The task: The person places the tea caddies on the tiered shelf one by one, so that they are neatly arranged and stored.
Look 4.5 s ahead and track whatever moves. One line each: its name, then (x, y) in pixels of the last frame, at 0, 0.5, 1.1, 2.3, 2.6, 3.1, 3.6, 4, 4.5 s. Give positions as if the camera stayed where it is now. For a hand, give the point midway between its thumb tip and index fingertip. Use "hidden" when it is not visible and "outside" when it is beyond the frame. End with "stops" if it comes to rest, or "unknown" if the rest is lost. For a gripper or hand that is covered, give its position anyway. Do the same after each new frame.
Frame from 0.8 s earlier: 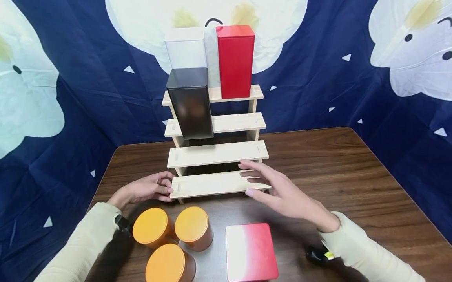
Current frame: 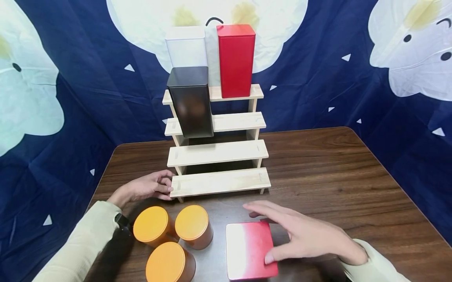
red square tea tin: (251, 250) (251, 250) (251, 250) (256, 204) (256, 184) (250, 152) (245, 126) (242, 117) (241, 109)
right hand: (250, 232) (253, 255) (254, 255) (261, 205) (261, 184) (255, 150) (250, 120) (246, 108) (246, 94)

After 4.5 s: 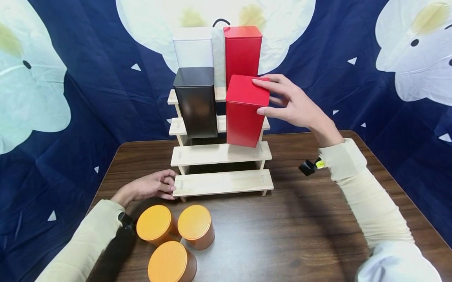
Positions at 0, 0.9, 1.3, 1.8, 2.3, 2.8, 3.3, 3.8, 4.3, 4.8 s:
red square tea tin: (246, 110) (247, 102) (244, 100) stops
right hand: (252, 95) (252, 81) (251, 79) (250, 78) (250, 78) (250, 79) (253, 76) (258, 78) (259, 87) (250, 108)

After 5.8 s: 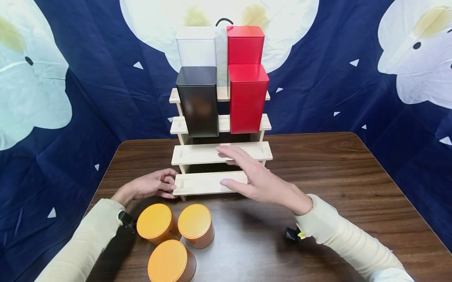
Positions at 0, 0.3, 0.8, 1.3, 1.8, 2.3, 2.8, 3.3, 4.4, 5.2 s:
round orange tea tin: (196, 226) (196, 226) (196, 226) (196, 226) (196, 227) (195, 227) (198, 226) (200, 218) (196, 180) (193, 171)
right hand: (213, 167) (207, 179) (197, 199) (189, 219) (188, 222) (188, 223) (190, 222) (192, 213) (189, 174) (186, 163)

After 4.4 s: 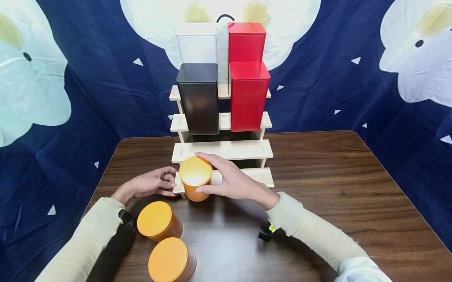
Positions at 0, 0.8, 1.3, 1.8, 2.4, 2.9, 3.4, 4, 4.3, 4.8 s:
round orange tea tin: (196, 178) (194, 169) stops
right hand: (190, 172) (187, 161) (185, 160) (187, 158) (180, 180) (164, 202) (155, 214) (153, 214) stops

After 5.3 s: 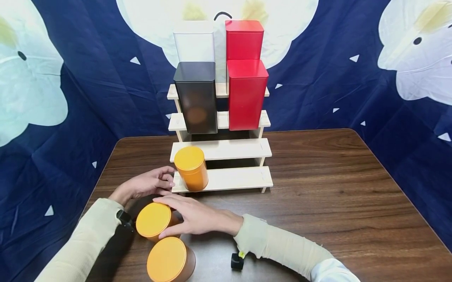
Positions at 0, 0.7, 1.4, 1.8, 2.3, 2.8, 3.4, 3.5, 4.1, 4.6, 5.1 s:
round orange tea tin: (157, 223) (165, 219) (175, 215) (182, 214) (188, 213) (196, 208) (202, 202) (204, 200) (212, 190) (218, 181) (224, 173)
right hand: (150, 219) (158, 213) (168, 210) (175, 208) (182, 206) (191, 202) (198, 196) (200, 194) (209, 185) (215, 174) (220, 166)

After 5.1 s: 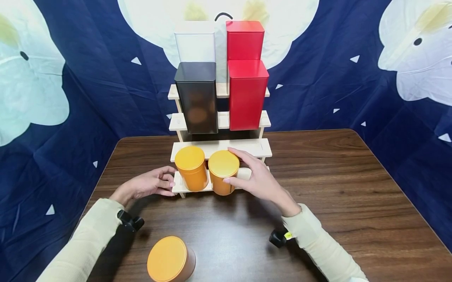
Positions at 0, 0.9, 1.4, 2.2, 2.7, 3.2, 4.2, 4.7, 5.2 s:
right hand: (220, 165) (222, 159) (223, 158) (226, 155) (222, 161) (205, 179) (180, 211) (172, 230) (167, 248)

